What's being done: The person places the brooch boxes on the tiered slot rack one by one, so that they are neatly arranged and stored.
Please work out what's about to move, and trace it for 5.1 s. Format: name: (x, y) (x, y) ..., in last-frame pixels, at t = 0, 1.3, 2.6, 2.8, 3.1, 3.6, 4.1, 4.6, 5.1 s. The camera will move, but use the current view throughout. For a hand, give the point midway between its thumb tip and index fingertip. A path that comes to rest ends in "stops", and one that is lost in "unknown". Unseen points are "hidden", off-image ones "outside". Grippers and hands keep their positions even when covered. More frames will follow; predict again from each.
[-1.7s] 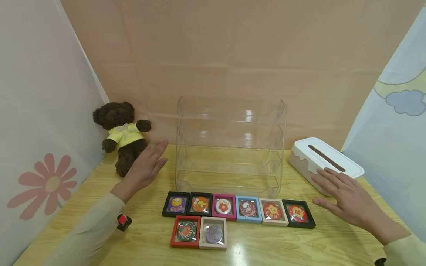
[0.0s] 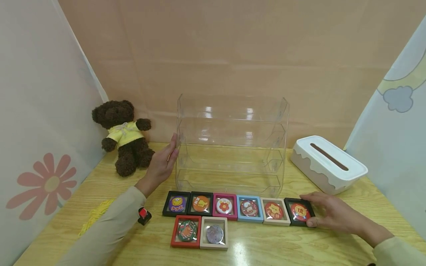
black brooch box with red badge: (300, 212) (304, 206) (298, 160) (294, 154) (286, 146) (270, 134) (254, 123) (238, 121) (226, 123)
right hand: (309, 213) (317, 199) (319, 157) (317, 153) (309, 144) (292, 131) (275, 120) (255, 117) (241, 119)

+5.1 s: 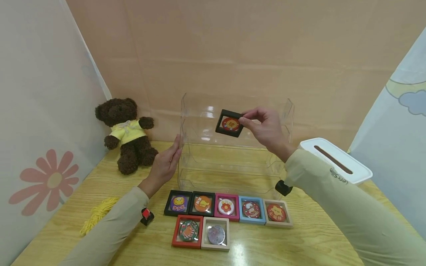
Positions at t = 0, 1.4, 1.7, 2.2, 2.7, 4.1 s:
black brooch box with red badge: (230, 123) (216, 133) (215, 133) (210, 133) (207, 132) (206, 132)
right hand: (245, 119) (226, 127) (226, 127) (224, 127) (221, 127) (249, 138)

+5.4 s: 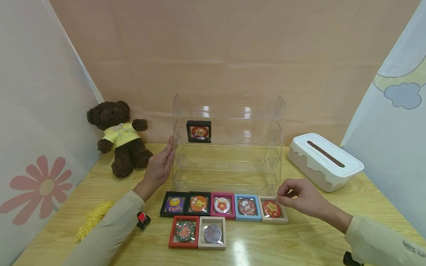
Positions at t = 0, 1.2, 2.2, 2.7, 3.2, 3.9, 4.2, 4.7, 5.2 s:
beige brooch box with red star badge: (272, 209) (272, 208) (274, 207) (276, 206) (278, 204) (279, 186) (277, 175) (266, 161) (258, 153)
right hand: (282, 201) (284, 209) (285, 207) (288, 200) (289, 196) (294, 180) (294, 170) (285, 156) (277, 149)

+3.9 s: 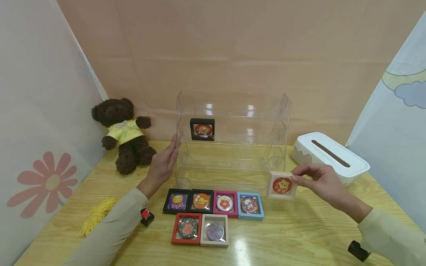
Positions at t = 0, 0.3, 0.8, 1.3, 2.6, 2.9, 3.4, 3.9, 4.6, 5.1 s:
beige brooch box with red star badge: (282, 185) (281, 174) (269, 160) (262, 152) (244, 130) (241, 126) (235, 121) (229, 125) (227, 129) (226, 130)
right hand: (298, 179) (298, 169) (289, 155) (281, 148) (259, 124) (256, 120) (249, 114) (242, 119) (237, 122) (237, 123)

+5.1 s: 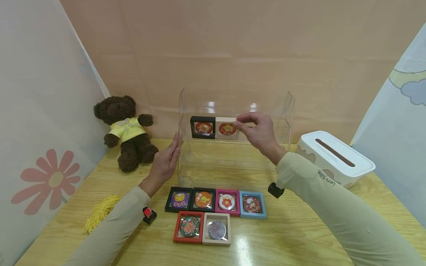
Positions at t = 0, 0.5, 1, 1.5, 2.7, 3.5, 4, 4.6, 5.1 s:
right hand: (238, 122) (239, 122) (245, 123) (248, 126) (252, 172) (260, 198) (265, 208) (266, 209) (266, 206)

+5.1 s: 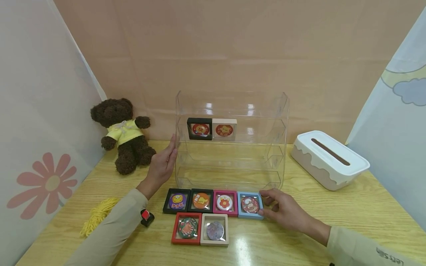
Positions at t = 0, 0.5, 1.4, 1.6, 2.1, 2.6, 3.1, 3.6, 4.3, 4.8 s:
light blue brooch box: (250, 205) (251, 206) (252, 207) (252, 205) (254, 201) (260, 180) (261, 171) (261, 160) (260, 145) (258, 138)
right hand: (263, 205) (262, 206) (265, 208) (265, 203) (271, 198) (279, 178) (280, 168) (281, 156) (279, 139) (276, 133)

